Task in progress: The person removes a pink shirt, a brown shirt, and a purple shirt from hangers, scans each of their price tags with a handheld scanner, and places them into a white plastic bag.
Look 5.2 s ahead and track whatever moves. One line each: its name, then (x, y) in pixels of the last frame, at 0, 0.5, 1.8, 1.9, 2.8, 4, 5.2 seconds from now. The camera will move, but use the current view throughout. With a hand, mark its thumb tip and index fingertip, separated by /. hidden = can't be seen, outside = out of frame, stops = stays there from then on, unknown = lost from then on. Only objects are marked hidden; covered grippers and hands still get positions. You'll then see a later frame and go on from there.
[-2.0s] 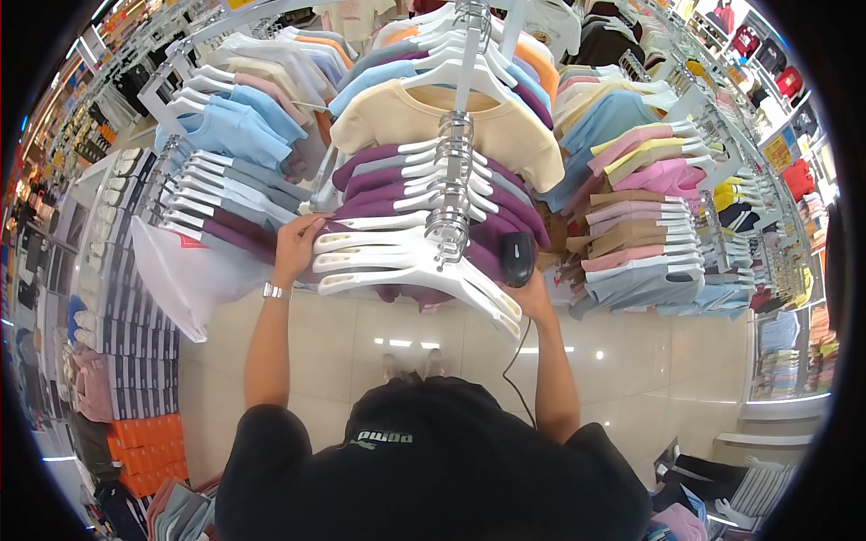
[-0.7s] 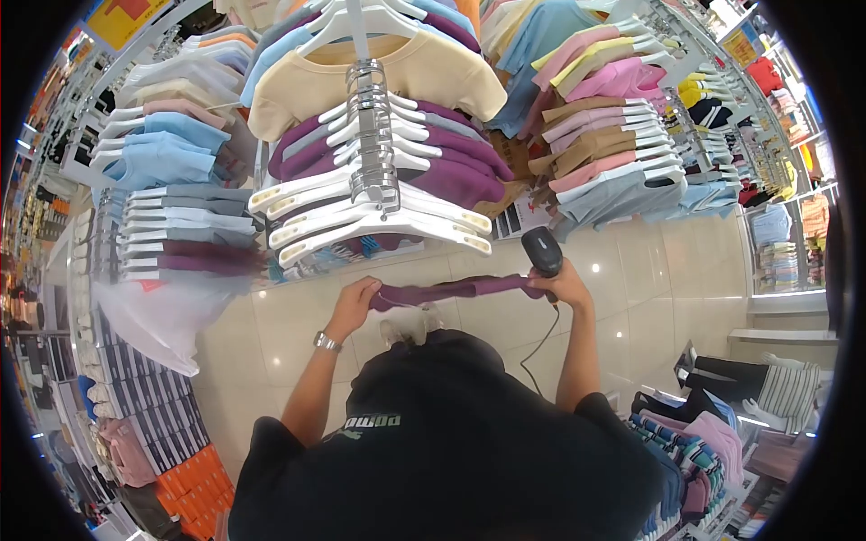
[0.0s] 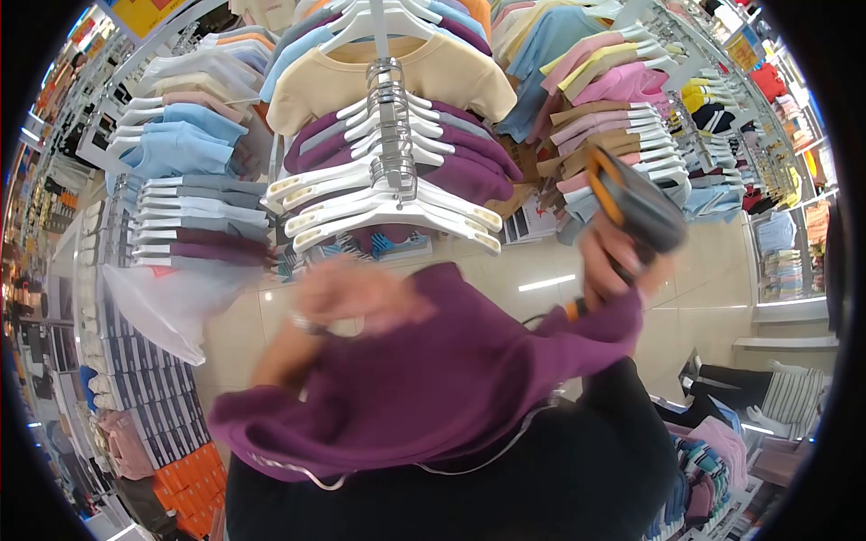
purple shirt: (426, 379) (431, 318) (369, 364) (369, 374) (374, 399) (359, 395) (347, 398)
black and orange handheld scanner: (633, 214) (534, 217) (501, 316) (498, 323) (482, 362) (468, 373) (434, 397)
left hand: (342, 347)/(358, 360) (437, 325)/(437, 326) (347, 374)/(341, 341) (341, 402)/(338, 369) (372, 412)/(370, 377) (347, 422)/(352, 390) unknown
right hand: (656, 260)/(633, 216) (537, 234)/(513, 217) (526, 328)/(483, 281) (522, 334)/(481, 291) (501, 379)/(465, 328) (463, 394)/(446, 345) (447, 427)/(411, 377)

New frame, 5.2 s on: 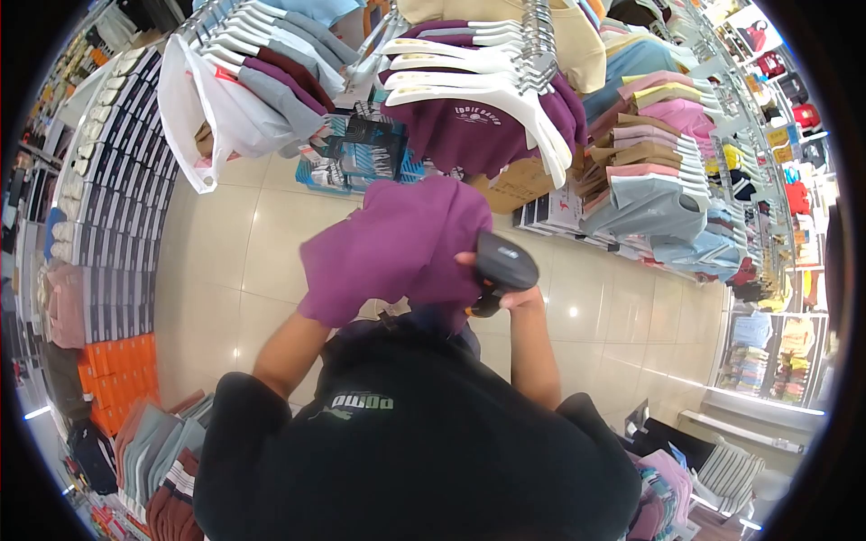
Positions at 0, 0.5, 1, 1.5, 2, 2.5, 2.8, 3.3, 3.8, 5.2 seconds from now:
purple shirt: (399, 248) (412, 249) (414, 261) (430, 258) (414, 253) (435, 248) (427, 240) (438, 236) (443, 228) (431, 245)
black and orange handheld scanner: (502, 268) (553, 246) (551, 257) (559, 265) (529, 264) (570, 255) (573, 251) (571, 244) (585, 260) (318, 314)
right hand: (503, 308)/(484, 241) (568, 272)/(545, 216) (567, 285)/(538, 217) (567, 290)/(538, 229) (544, 287)/(509, 239) (576, 280)/(557, 214) (582, 279)/(560, 215) (587, 255)/(557, 209) (606, 280)/(587, 237) (344, 369)/(338, 345)

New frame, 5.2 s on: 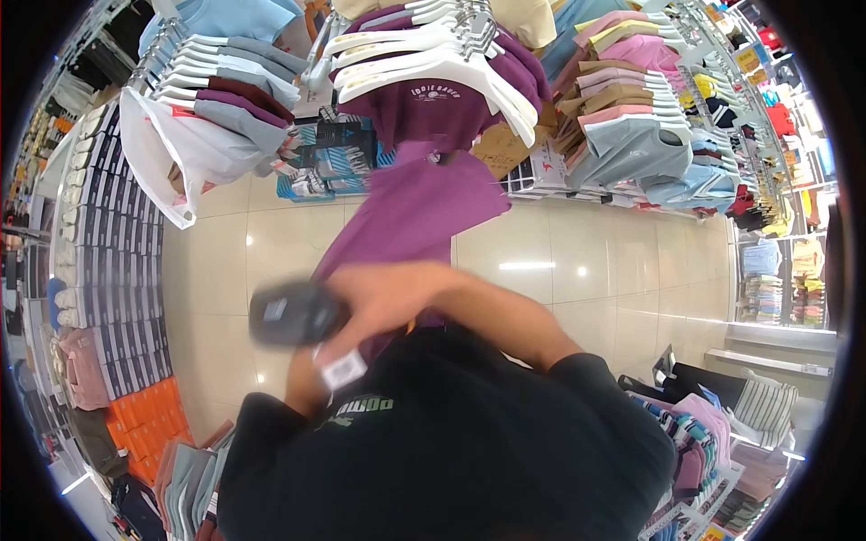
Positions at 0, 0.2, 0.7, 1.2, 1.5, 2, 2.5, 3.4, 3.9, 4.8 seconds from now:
purple shirt: (406, 227) (382, 263) (370, 287) (372, 282) (384, 258) (364, 248) (362, 224) (365, 204) (381, 258) (395, 247)
black and orange handheld scanner: (298, 315) (286, 359) (455, 215) (445, 185) (424, 157) (481, 204) (522, 174) (529, 174) (545, 149) (526, 176)
left hand: (395, 276)/(396, 280) (389, 279)/(392, 283) (384, 286)/(388, 289) (386, 283)/(391, 285) (383, 282)/(389, 285) (381, 280)/(388, 284) (315, 243)/(335, 241) (259, 218)/(276, 208) (387, 276)/(384, 257) (384, 274)/(376, 256)
right hand: (329, 363)/(325, 342) (309, 394)/(315, 385) (438, 255)/(441, 221) (432, 232)/(432, 200) (415, 206)/(414, 177) (511, 221)/(470, 207) (535, 210)/(495, 154) (530, 221)/(502, 164) (569, 191)/(502, 119) (547, 202)/(500, 162)

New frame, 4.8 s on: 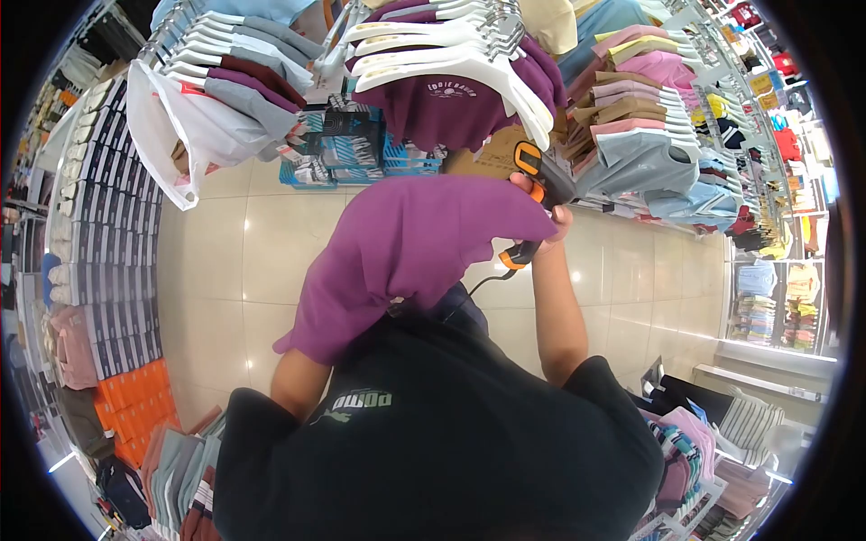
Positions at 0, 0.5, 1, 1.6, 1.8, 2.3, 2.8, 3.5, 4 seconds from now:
purple shirt: (406, 243) (392, 233) (388, 216) (391, 240) (398, 248) (396, 258) (393, 256) (427, 250) (414, 257)
black and orange handheld scanner: (544, 183) (503, 223) (543, 223) (515, 214) (541, 216) (558, 233) (559, 232) (557, 252) (523, 216)
left hand: (392, 271)/(384, 251) (403, 265)/(394, 245) (408, 248)/(398, 230) (459, 211)/(453, 189) (428, 243)/(423, 220) (387, 287)/(376, 263) (385, 285)/(374, 255) (398, 271)/(376, 237) (430, 275)/(416, 218)
right hand: (562, 211)/(519, 167) (519, 248)/(486, 222) (561, 258)/(523, 191) (511, 242)/(492, 196) (544, 237)/(518, 192) (570, 263)/(543, 199) (581, 266)/(545, 199) (562, 290)/(542, 220) (531, 215)/(506, 199)

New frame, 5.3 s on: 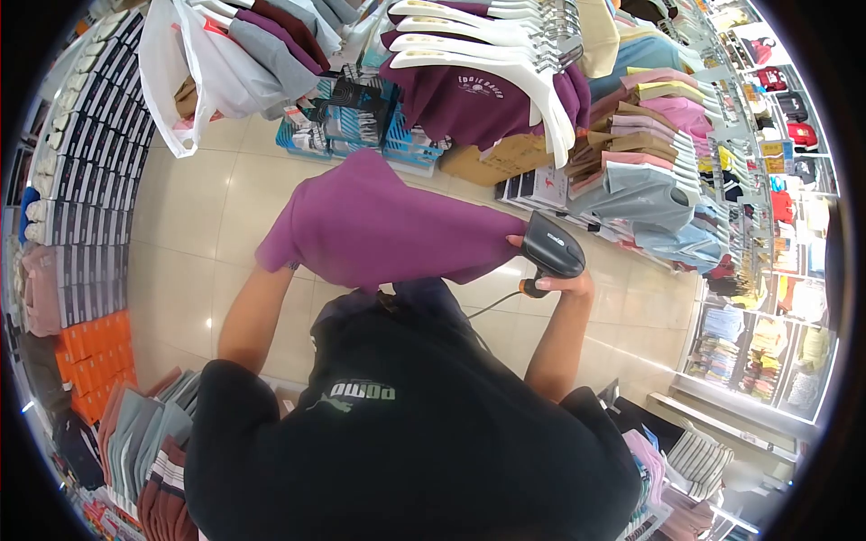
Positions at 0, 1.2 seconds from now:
purple shirt: (383, 227) (428, 229)
left hand: (377, 246)/(382, 195) (427, 235)/(438, 196)

